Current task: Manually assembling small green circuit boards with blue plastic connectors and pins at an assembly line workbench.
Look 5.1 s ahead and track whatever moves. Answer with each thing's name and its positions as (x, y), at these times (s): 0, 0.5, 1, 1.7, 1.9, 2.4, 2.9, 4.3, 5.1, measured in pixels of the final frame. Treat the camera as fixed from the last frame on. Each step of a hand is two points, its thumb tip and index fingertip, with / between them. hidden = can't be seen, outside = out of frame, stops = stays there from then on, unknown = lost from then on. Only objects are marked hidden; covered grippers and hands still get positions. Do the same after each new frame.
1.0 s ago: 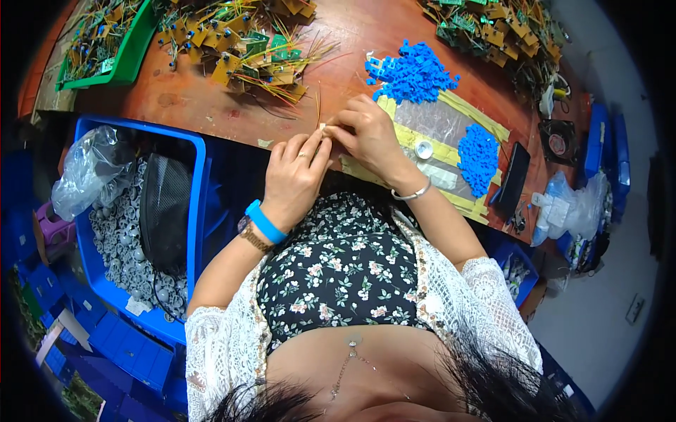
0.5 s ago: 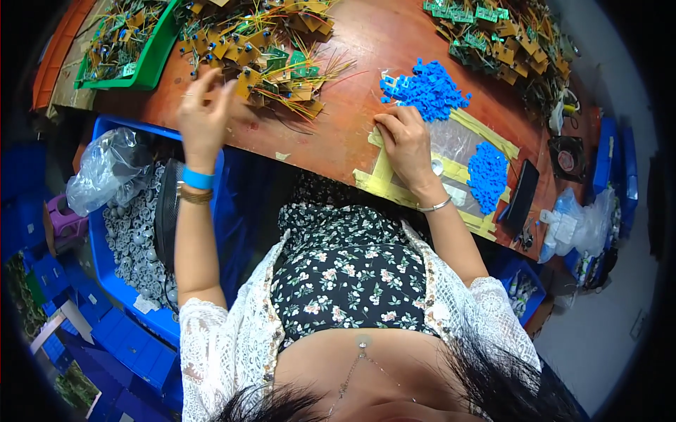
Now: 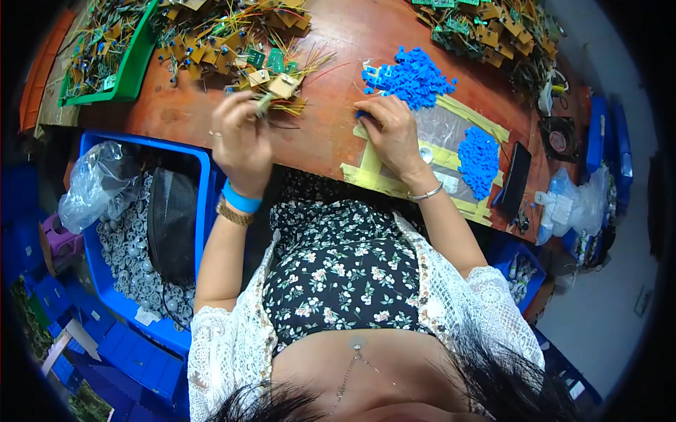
small tan circuit board with wires: (263, 103) (325, 138) (325, 138) (319, 137) (322, 139) hidden hidden hidden hidden
small blue plastic connector cap: (360, 113) (350, 118) (333, 128) (322, 135) (325, 136) hidden hidden hidden hidden
small blue plastic connector cap: hidden hidden hidden (375, 113) (375, 113) (368, 115) hidden (343, 126) (319, 133)
left hand: (264, 111)/(261, 103) (317, 165)/(321, 145) (318, 169)/(324, 143) (322, 168)/(324, 143) (321, 170)/(327, 145) (150, 69)/(121, 51) (259, 107)/(251, 84) (334, 165)/(330, 145) (329, 171)/(329, 147)
right hand: (363, 117)/(362, 108) (361, 117)/(364, 113) (340, 131)/(346, 126) (328, 137)/(339, 136) (333, 139)/(341, 135) (374, 120)/(375, 110) (363, 113)/(364, 109) (354, 130)/(355, 123) (327, 134)/(335, 132)

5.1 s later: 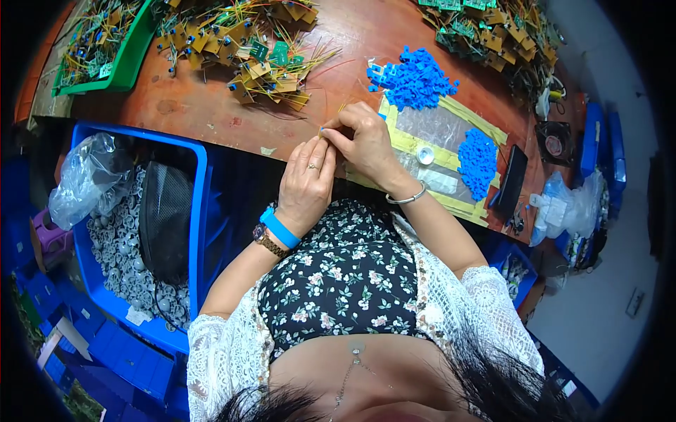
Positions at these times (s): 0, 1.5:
left hand: (330, 168)/(331, 144) (175, 417)/outside
right hand: (329, 130)/(337, 128) (376, 79)/(372, 68)

